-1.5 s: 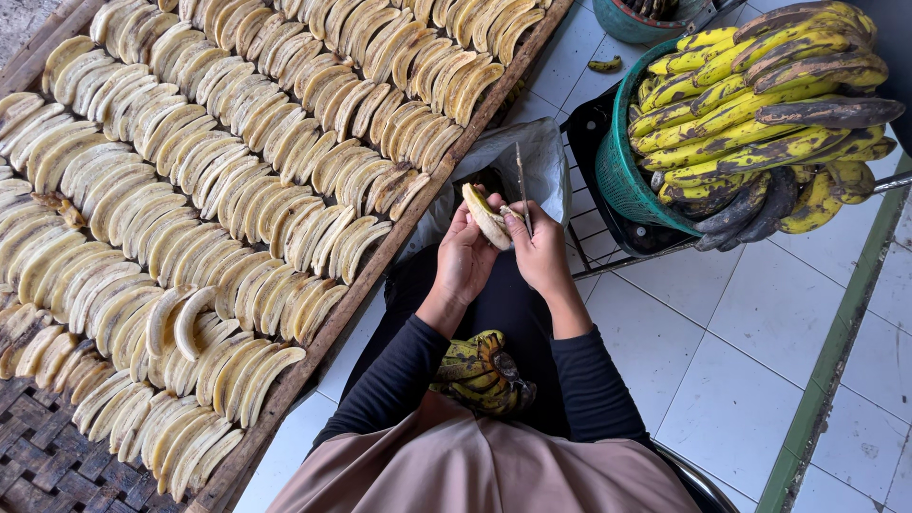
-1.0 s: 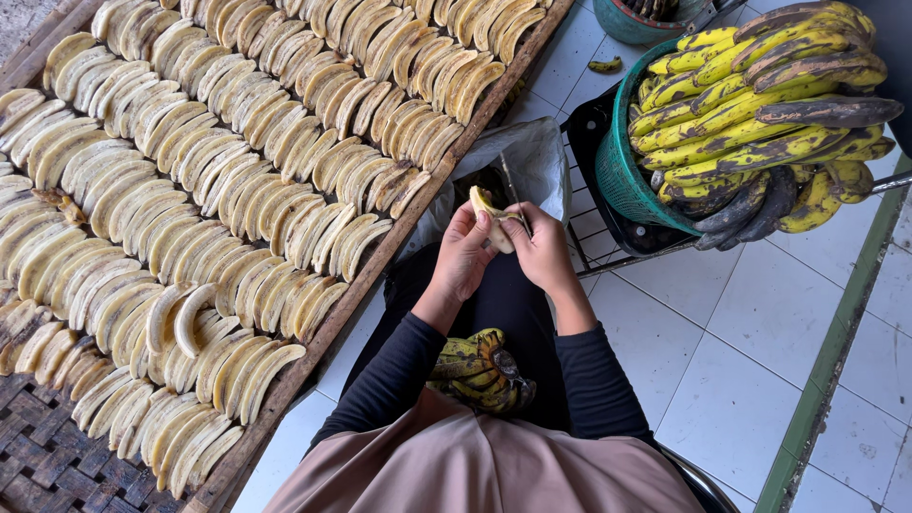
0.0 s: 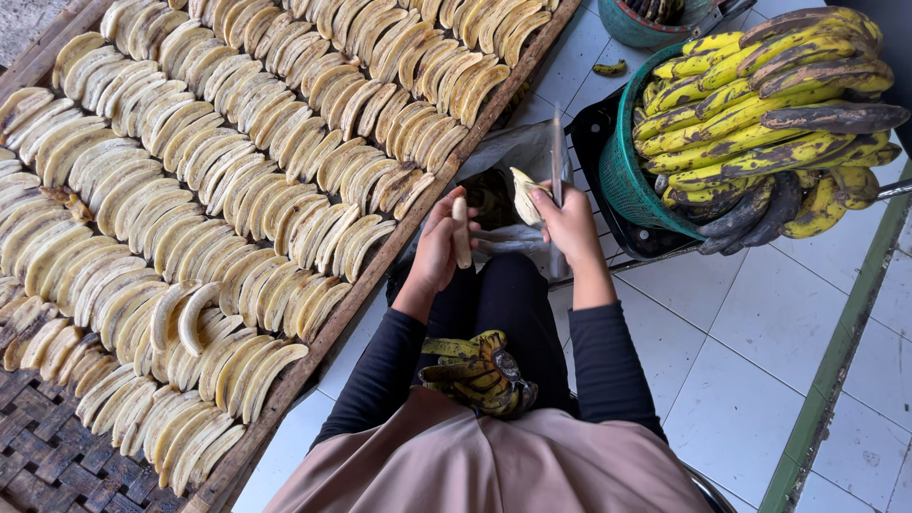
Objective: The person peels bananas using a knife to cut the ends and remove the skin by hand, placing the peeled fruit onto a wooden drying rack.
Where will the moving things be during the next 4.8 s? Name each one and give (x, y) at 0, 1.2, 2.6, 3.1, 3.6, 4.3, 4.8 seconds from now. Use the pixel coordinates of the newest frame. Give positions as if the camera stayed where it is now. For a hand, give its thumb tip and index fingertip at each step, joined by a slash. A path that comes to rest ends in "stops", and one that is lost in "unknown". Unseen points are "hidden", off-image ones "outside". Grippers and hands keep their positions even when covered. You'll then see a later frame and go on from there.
steel kitchen knife: (557, 178) (491, 267) (465, 226) (499, 233) (563, 288) (629, 391) (650, 412)
small banana: (462, 232) (471, 215) (479, 257) (360, 238) (185, 291) stops
left hand: (459, 217)/(462, 187) (441, 182)/(463, 163) (453, 220)/(481, 199) (378, 251)/(376, 235) (368, 304)/(346, 266) (517, 439)/(547, 443) (540, 426)/(551, 420)
right hand: (533, 192)/(533, 196) (502, 283)/(498, 239) (490, 264)/(485, 222) (499, 253)/(519, 208) (550, 307)/(572, 272) (600, 390)/(613, 363) (620, 405)/(633, 380)

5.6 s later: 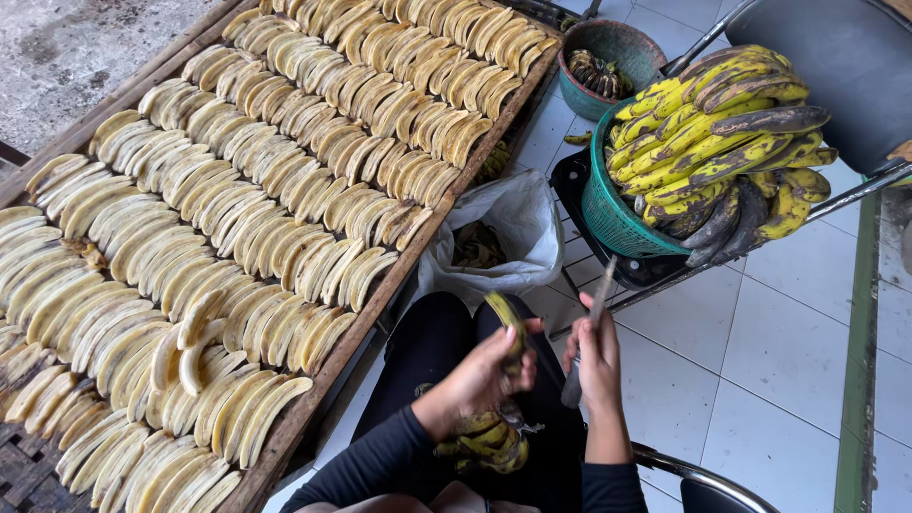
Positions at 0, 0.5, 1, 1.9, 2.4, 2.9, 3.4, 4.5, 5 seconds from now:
steel kitchen knife: (593, 325) (496, 246) (492, 233) (518, 234) (500, 213) (519, 211) (538, 214) (524, 233) (507, 217)
small banana: (198, 315) (198, 315) (198, 315) (198, 315) (198, 315) (198, 315) (198, 315) (451, 201) (460, 203)
small banana: (509, 328) (481, 247) (478, 239) (474, 200) (478, 215) (481, 223) (467, 225) (450, 195) hidden
banana peel: hidden hidden hidden hidden hidden (493, 235) (498, 217) hidden hidden
left hand: (509, 332)/(535, 330) (494, 260)/(476, 232) (475, 242)/(483, 213) (455, 198)/(463, 184) (464, 212)/(469, 199) (492, 229)/(484, 206) (470, 223)/(476, 204) (458, 192)/(449, 176) (469, 197)/(456, 180)
right hand: (584, 322)/(584, 298) (505, 263)/(509, 227) (494, 247)/(500, 231) (521, 208)/(517, 212) (495, 219)/(497, 218) (502, 226)/(498, 230) (521, 212)/(516, 215) (499, 228)/(507, 209) (484, 211)/(493, 201)

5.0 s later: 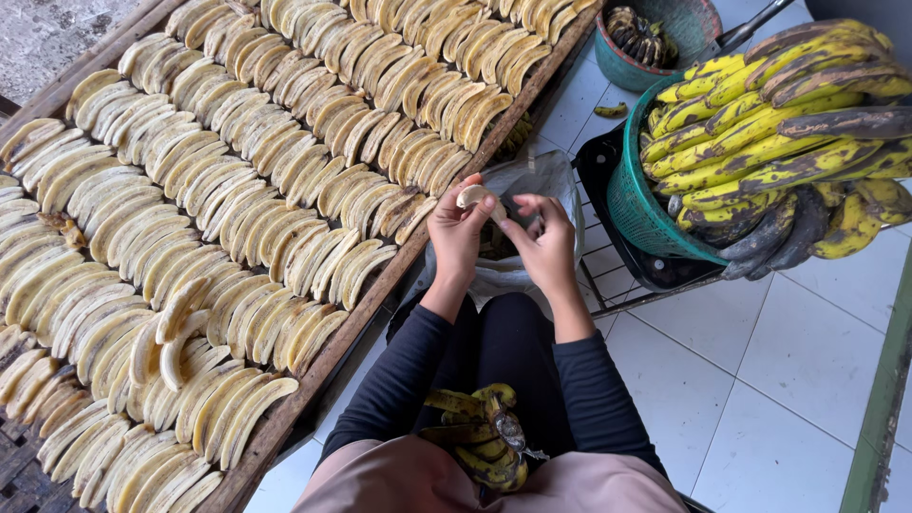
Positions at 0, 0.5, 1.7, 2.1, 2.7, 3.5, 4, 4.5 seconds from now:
steel kitchen knife: (534, 225) (538, 218) (518, 255) (517, 250) (550, 239) (563, 218) (561, 219) (578, 232)
small banana: (480, 200) (464, 195) (501, 212) (500, 210) (509, 224) (511, 230) (489, 226) (522, 224)
left hand: (491, 199)/(478, 176) (460, 191)/(454, 167) (480, 199)/(505, 194) (482, 196)/(508, 194) (496, 206)/(522, 202) (501, 220)/(521, 202) (493, 235)/(492, 196) (514, 244)/(500, 192)
right hand: (508, 217)/(519, 206) (537, 228)/(542, 216) (510, 272)/(518, 212) (515, 267)/(513, 215) (542, 261)/(544, 205) (559, 239)/(565, 193) (562, 226)/(556, 219) (550, 237)/(545, 214)

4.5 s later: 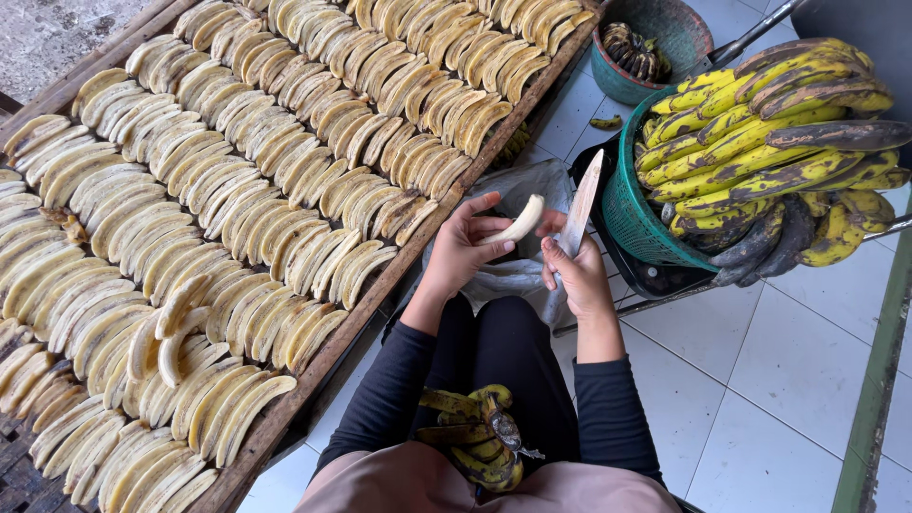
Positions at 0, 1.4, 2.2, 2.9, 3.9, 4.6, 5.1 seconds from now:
steel kitchen knife: (573, 235) (483, 297) (489, 262) (495, 234) (606, 428) (678, 453) (621, 343)
small banana: (520, 224) (466, 231) (493, 270) (463, 269) (206, 304) stops
small banana: hidden hidden hidden hidden hidden (539, 479) (522, 276)
small bunch of spotted bananas: (475, 435) (475, 435) (475, 435) (475, 435) (476, 443) (481, 425) (477, 409)
left hand: (511, 246)/(498, 196) (435, 193)/(459, 171) (463, 218)/(490, 199) (453, 234)/(477, 220) (485, 435)/(515, 420) (534, 452)/(569, 462) (532, 285)/(537, 261)
right hand: (546, 239)/(542, 218) (497, 318)/(493, 272) (503, 289)/(500, 246) (519, 269)/(513, 221) (573, 425)/(583, 403) (642, 440)/(653, 419) (622, 349)/(626, 308)

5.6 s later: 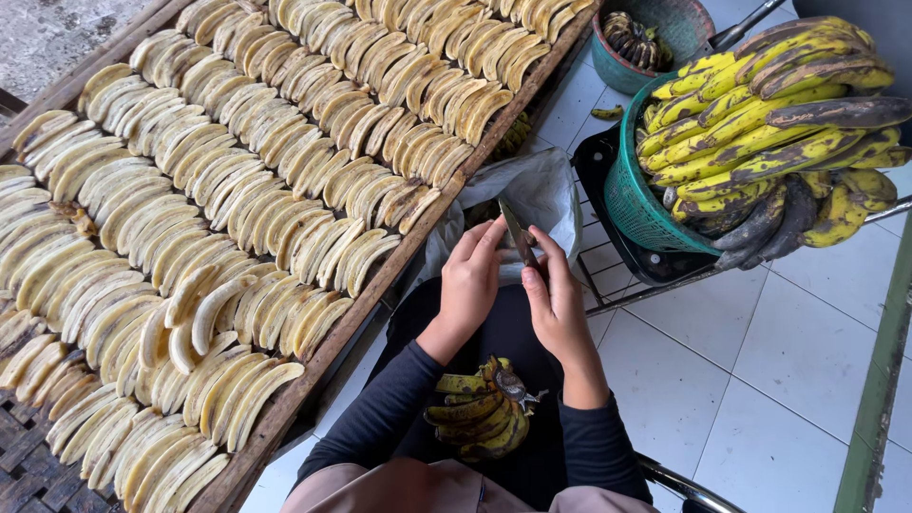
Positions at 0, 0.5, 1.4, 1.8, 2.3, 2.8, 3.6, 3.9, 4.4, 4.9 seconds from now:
steel kitchen knife: (524, 249) (545, 240) (510, 221) (503, 223) (557, 150) (518, 207) (542, 215) (522, 214) (569, 230) (562, 222)
small banana: (499, 245) (509, 231) (481, 196) (470, 196) (508, 272) (495, 222) (509, 225) (507, 225) (512, 222) (499, 246)
left hand: (495, 251)/(503, 216) (494, 234)/(511, 208) (488, 197)/(464, 172) (486, 203)/(463, 172) (503, 276)/(531, 247) (488, 222)/(492, 209) (501, 221)/(497, 200) (500, 217)/(493, 195) (518, 233)/(486, 194) (495, 235)/(504, 199)
right hand: (524, 266)/(530, 228) (563, 219)/(530, 230) (516, 239)/(520, 194) (512, 244)/(505, 206) (565, 171)/(558, 149) (508, 222)/(506, 219) (521, 219)/(515, 215) (503, 232)/(514, 212) (539, 223)/(541, 218) (542, 213)/(542, 210)

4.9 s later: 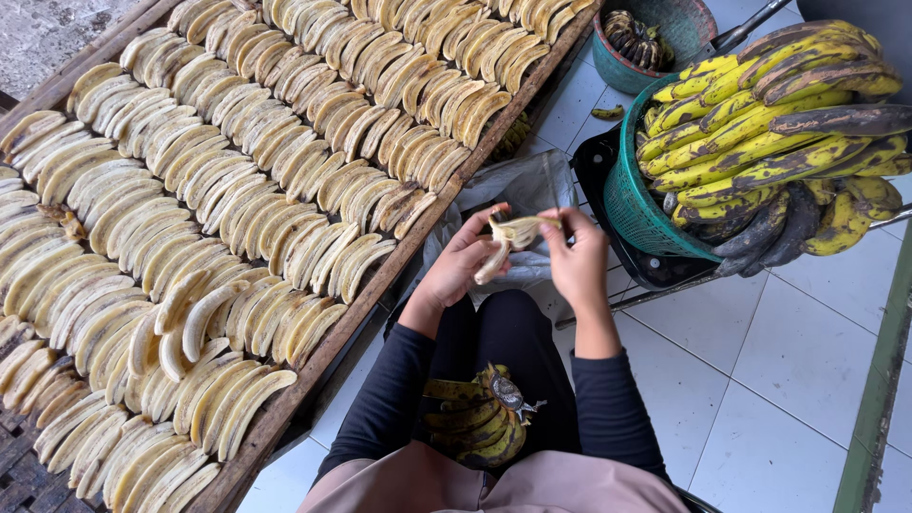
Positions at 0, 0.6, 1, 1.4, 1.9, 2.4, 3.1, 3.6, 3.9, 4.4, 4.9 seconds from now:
steel kitchen knife: (563, 231) (515, 264) (493, 274) (487, 266) (499, 279) (475, 217) (559, 278) (547, 207) (572, 254) (624, 307) (620, 317)
small banana: (497, 254) (469, 223) (468, 225) (463, 226) (477, 241) (491, 261) (484, 247) (373, 234) (319, 266) (224, 323) (224, 323)
left hand: (494, 243)/(503, 205) (446, 198)/(470, 184) (429, 194)/(455, 172) (421, 198)/(450, 174) (435, 206)/(465, 187) (455, 222)/(490, 213) (474, 238)/(498, 216) (386, 263)/(386, 234) (259, 286)/(215, 245) (427, 376)/(457, 342) (486, 387)/(490, 336)
right hand: (543, 222)/(542, 218) (526, 260)/(514, 226) (505, 299)/(497, 257) (507, 297)/(493, 258) (505, 289)/(496, 250) (504, 280)/(500, 239) (524, 262)/(510, 214) (546, 233)/(562, 185) (564, 244)/(566, 228) (598, 314)/(599, 289) (593, 323)/(593, 298)

